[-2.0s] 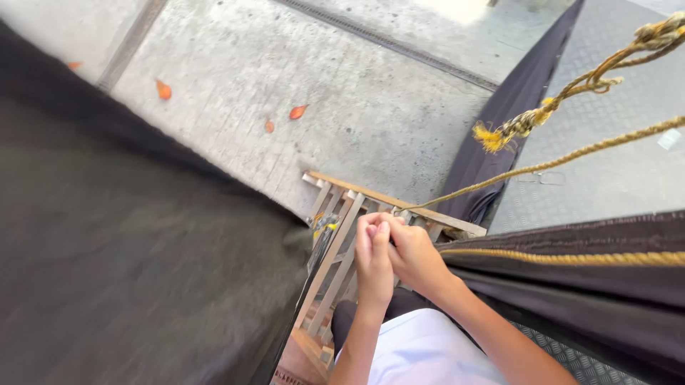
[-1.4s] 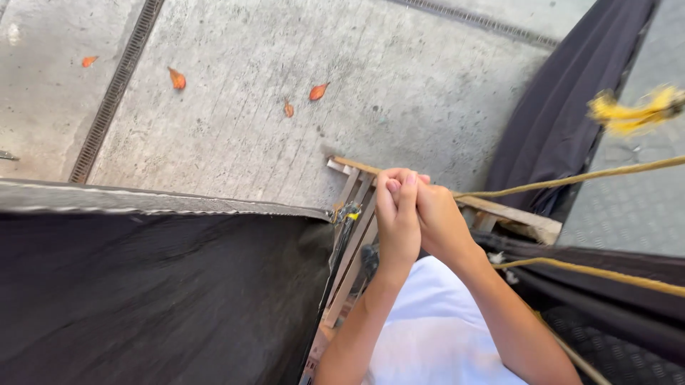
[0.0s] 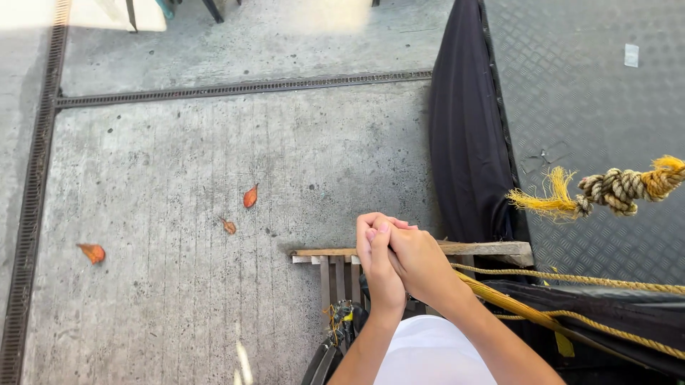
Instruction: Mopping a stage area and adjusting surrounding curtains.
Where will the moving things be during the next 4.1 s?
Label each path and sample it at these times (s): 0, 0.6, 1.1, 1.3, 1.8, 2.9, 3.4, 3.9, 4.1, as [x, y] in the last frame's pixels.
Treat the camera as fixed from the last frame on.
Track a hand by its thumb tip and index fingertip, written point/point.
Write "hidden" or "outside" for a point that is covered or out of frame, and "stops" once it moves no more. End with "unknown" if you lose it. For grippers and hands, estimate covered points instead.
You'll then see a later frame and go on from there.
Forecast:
string mop with wooden handle and green clamp: [546, 321] [540, 315] [530, 310] [527, 311] [521, 318] [514, 325] [537, 336] outside outside
left hand: [383, 225]/[391, 225] [379, 225]/[388, 226] [375, 223]/[383, 223] [367, 222]/[377, 224] [361, 227]/[371, 230] [352, 235]/[357, 229] [344, 242]/[376, 234] [463, 343]/[493, 337] outside/[556, 378]
right hand: [374, 239]/[382, 246] [370, 238]/[378, 248] [370, 239]/[377, 244] [362, 238]/[368, 242] [360, 242]/[366, 246] [341, 251]/[349, 255] [354, 261]/[354, 254] [464, 361]/[461, 350] outside

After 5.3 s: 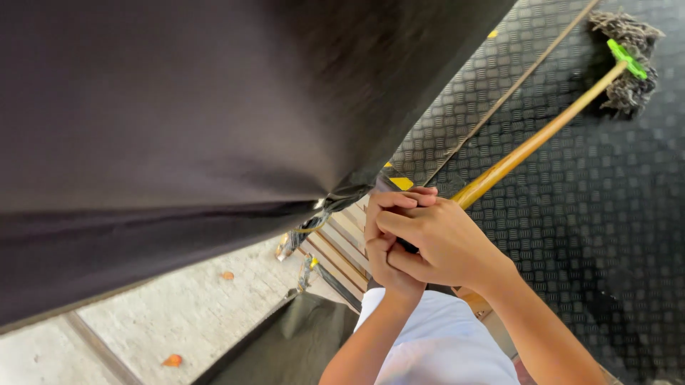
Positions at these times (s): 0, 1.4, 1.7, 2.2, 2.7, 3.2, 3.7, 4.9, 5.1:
string mop with wooden handle and green clamp: [535, 141] outside hidden outside outside hidden hidden outside outside
left hand: [390, 230]/[411, 206] outside unknown
right hand: [393, 248]/[391, 235] outside outside outside outside unknown

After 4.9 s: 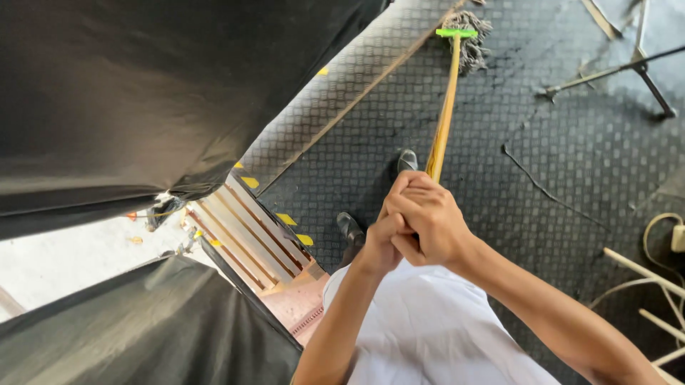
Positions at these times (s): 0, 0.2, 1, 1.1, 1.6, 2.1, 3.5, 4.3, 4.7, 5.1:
string mop with wooden handle and green clamp: [447, 107] [464, 98] outside outside [600, 31] [571, 116] outside outside outside outside
left hand: [410, 218]/[431, 183] [436, 203]/[454, 173] [566, 66]/[578, 46] [583, 61]/[596, 40] [534, 139]/[553, 123] [514, 215]/[530, 197] outside outside outside outside
right hand: [400, 229]/[397, 218] [424, 212]/[425, 206] [551, 81]/[551, 68] [561, 78]/[560, 63] [508, 160]/[514, 151] [500, 227]/[500, 217] outside outside outside outside

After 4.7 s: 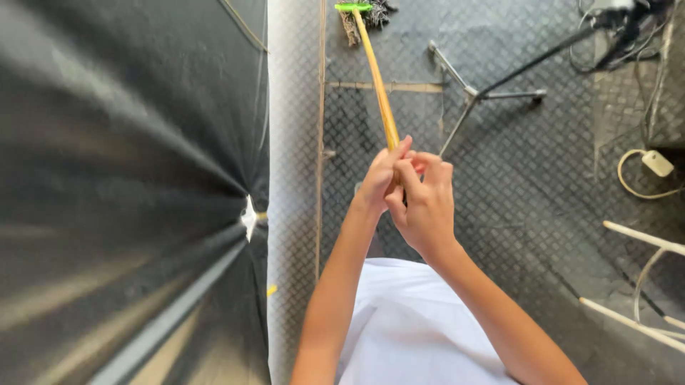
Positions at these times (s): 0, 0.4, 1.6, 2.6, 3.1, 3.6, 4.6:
string mop with wooden handle and green clamp: [378, 80] outside outside outside outside outside outside
left hand: [404, 139]/[410, 153] [381, 53]/[381, 65] outside outside outside outside outside
right hand: [394, 189]/[395, 169] [361, 85]/[362, 66] outside outside outside outside outside

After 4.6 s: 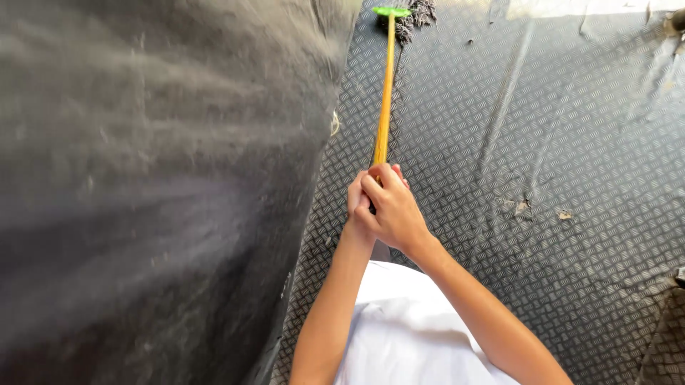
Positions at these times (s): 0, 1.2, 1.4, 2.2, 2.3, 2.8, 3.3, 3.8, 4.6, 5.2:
string mop with wooden handle and green clamp: [387, 91] [411, 138] [398, 64] [398, 36] [405, 65] [416, 256] [398, 227] [375, 136] [413, 176] [513, 185]
left hand: [369, 167]/[390, 169] [417, 211]/[434, 220] [403, 156]/[411, 166] [403, 121]/[420, 129] [411, 140]/[429, 147] [424, 293]/[444, 299] [430, 256]/[455, 271] [406, 180]/[431, 185] [440, 226]/[461, 231] [566, 221]/[585, 227]
right hand: [361, 202]/[362, 184] [422, 256]/[421, 241] [400, 187]/[401, 171] [400, 149]/[400, 134] [410, 177]/[407, 158] [445, 363]/[442, 345] [442, 320]/[437, 302] [415, 221]/[412, 210] [466, 277]/[459, 256] [605, 268]/[601, 242]

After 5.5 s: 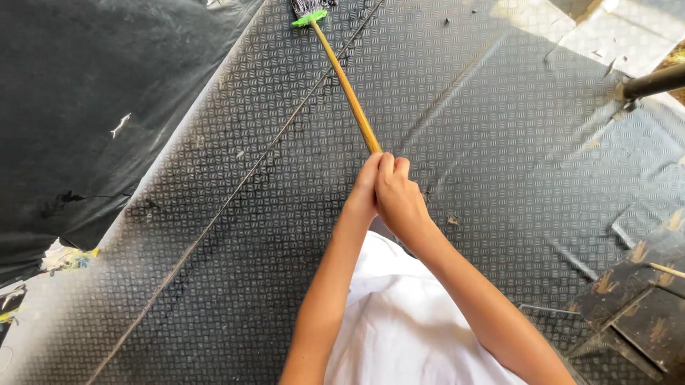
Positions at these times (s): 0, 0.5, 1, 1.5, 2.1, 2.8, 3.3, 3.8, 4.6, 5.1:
string mop with wooden handle and green clamp: [347, 88] outside outside [419, 62] [397, 71] outside outside [399, 30] [543, 214] [451, 161]
left hand: [378, 153]/[389, 165] [357, 12]/[365, 29] [341, 29]/[349, 38] [446, 126]/[459, 133] [436, 131]/[454, 133] [354, 14]/[373, 18] [361, 20]/[380, 25] [445, 89]/[457, 91] [585, 259]/[587, 252] [502, 212]/[511, 212]
right hand: [382, 183]/[388, 162] [360, 52]/[365, 17] [349, 48]/[351, 17] [469, 158]/[468, 126] [466, 160]/[456, 126] [367, 25]/outside [375, 31]/outside [478, 128]/[464, 89] [641, 313]/[628, 282] [533, 255]/[523, 218]

